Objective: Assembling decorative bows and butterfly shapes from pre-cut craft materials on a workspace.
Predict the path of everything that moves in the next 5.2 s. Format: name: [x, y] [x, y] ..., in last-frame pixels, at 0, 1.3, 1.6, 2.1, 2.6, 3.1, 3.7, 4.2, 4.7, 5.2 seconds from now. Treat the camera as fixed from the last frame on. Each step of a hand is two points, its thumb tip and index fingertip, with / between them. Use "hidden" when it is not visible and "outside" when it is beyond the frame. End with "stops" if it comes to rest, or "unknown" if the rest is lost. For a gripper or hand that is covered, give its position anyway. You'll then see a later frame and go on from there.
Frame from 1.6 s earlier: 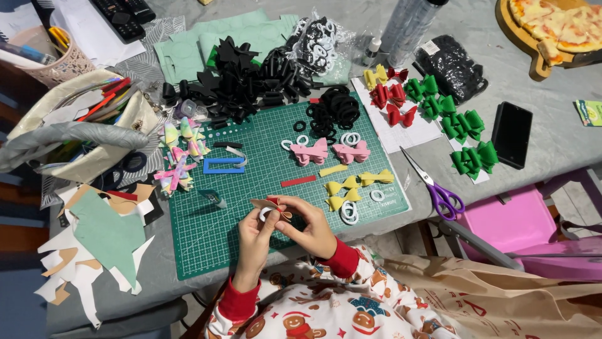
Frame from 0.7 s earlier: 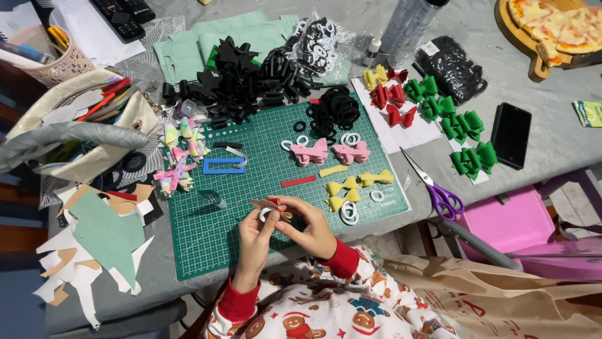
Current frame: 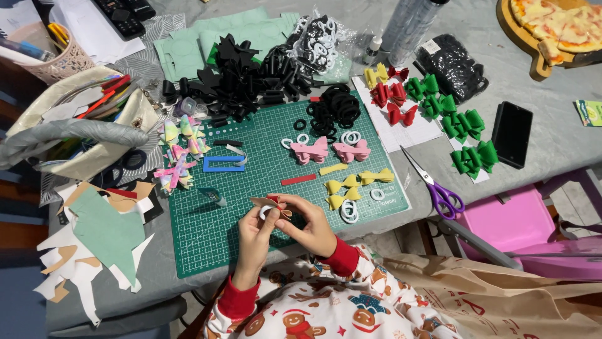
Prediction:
red bow with white hair tie: [270, 206] [270, 206] [271, 206] [270, 207] [271, 207] [270, 207] [271, 189] [276, 189] [276, 191] [286, 207]
left hand: [275, 211]/[280, 205] [276, 212]/[281, 205] [276, 212]/[280, 205] [276, 213]/[280, 207] [275, 212]/[281, 204] [275, 212]/[280, 203] [277, 195]/[281, 183] [282, 196]/[284, 182] [284, 198]/[287, 182] [263, 216]/[272, 189]
right hand: [277, 224]/[274, 198] [278, 224]/[277, 199] [278, 224]/[276, 200] [278, 223]/[276, 200] [279, 224]/[277, 202] [277, 224]/[273, 197] [308, 202]/[286, 186] [302, 197]/[294, 188] [307, 197]/[292, 188] [303, 201]/[308, 192]

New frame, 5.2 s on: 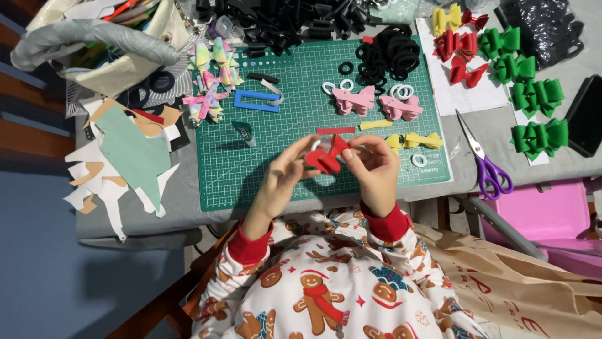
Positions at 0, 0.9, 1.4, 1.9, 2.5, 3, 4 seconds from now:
red bow with white hair tie: [327, 156] [338, 157] [340, 155] [351, 149] [472, 71] [474, 72] [479, 73]
left hand: [302, 162]/[314, 135] [330, 157]/[331, 128] [325, 159]/[330, 143] [336, 160]/[334, 125] [299, 181]/[302, 164] [302, 185]/[303, 169] [320, 161]/[316, 132]
right hand: [347, 153]/[354, 144] [356, 152]/[357, 131] [355, 150]/[360, 131] [362, 153]/[367, 132] [481, 73]/[495, 55] [415, 88]/[423, 69] [358, 103]/[353, 72]

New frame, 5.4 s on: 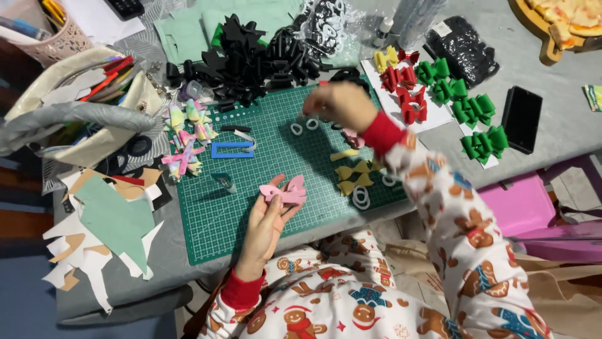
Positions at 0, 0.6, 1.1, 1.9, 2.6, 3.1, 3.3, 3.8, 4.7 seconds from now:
pink butterfly bow: [283, 192] [285, 190] [276, 196] [274, 197] [272, 209] [267, 210] [272, 215] [265, 216] [265, 216]
pink butterfly bow: hidden hidden hidden [286, 200] [314, 182] [294, 190] [295, 194] [289, 190] [289, 190]
pink strips: [291, 198] [293, 195] [289, 179] [284, 154] stops
teal glue tube: [224, 182] [224, 182] [224, 182] [224, 182] [224, 182] [224, 182] [224, 182] [224, 182] [340, 180]
left hand: [277, 196]/[283, 177] [278, 194]/[284, 175] [289, 200]/[289, 181] [285, 207]/[289, 195] [277, 216]/[280, 204] [266, 222]/[257, 211] [270, 225]/[264, 206] [228, 204]/[196, 187] [299, 255]/[267, 222]
right hand: [308, 113]/[306, 110] [294, 146]/[296, 134] [292, 203]/[285, 188] [292, 218]/[284, 198] [312, 196]/[309, 172] [301, 201]/[299, 171] [303, 205]/[307, 166] [262, 193]/[258, 168] [362, 173]/[349, 167]

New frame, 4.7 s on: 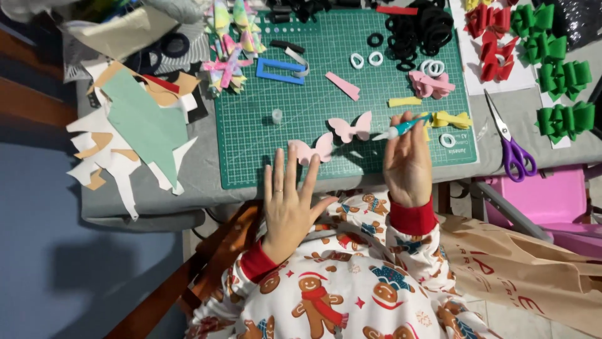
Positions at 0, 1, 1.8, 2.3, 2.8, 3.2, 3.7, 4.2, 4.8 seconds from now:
teal glue tube: [403, 127] [345, 136] [344, 137] [345, 139] [348, 139] [350, 139] [318, 101] [284, 103] [288, 103]
left hand: [337, 198]/[314, 156] [350, 203]/[322, 154] [346, 203]/[324, 154] [346, 203]/[325, 154] [345, 205]/[326, 154] [344, 207]/[327, 155] [339, 206]/[327, 155] [329, 198]/[329, 162] [350, 206]/[328, 163]
right hand: [427, 125]/[414, 115] [343, 137]/[345, 136] [342, 139]/[346, 138] [342, 140]/[345, 138] [345, 139]/[347, 137] [346, 140]/[350, 138] [323, 105]/[326, 95] [285, 110]/[286, 95] [369, 57]/[373, 49]

